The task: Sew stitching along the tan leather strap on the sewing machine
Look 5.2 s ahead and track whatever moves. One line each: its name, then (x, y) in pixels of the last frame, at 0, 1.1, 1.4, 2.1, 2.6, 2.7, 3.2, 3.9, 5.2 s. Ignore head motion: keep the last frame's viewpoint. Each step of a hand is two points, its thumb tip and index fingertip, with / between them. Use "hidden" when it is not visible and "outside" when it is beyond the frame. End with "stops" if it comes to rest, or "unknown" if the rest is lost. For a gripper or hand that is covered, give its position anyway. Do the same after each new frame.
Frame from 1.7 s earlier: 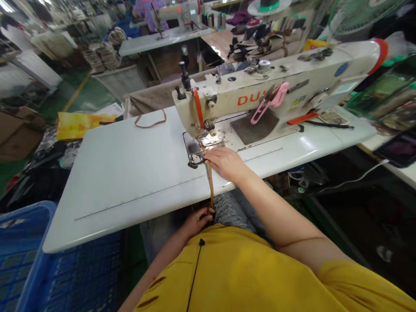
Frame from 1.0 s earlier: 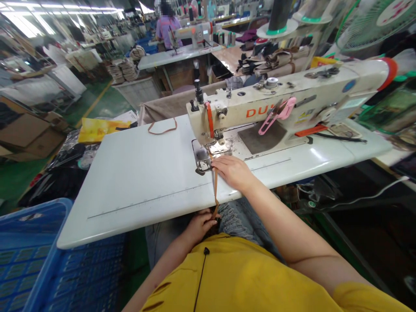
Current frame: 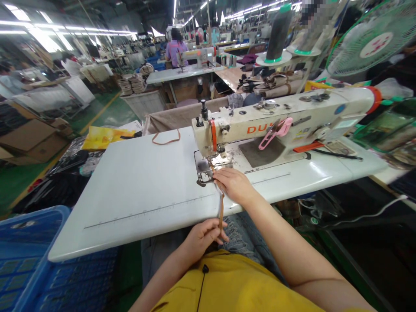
left hand: (221, 229)/(227, 228) (236, 246)/(240, 252) (233, 240)/(236, 245) (233, 240)/(236, 243) (234, 241)/(237, 246) (235, 241)/(238, 246) (238, 252)/(245, 261) (228, 250)/(237, 260) (230, 252)/(240, 260)

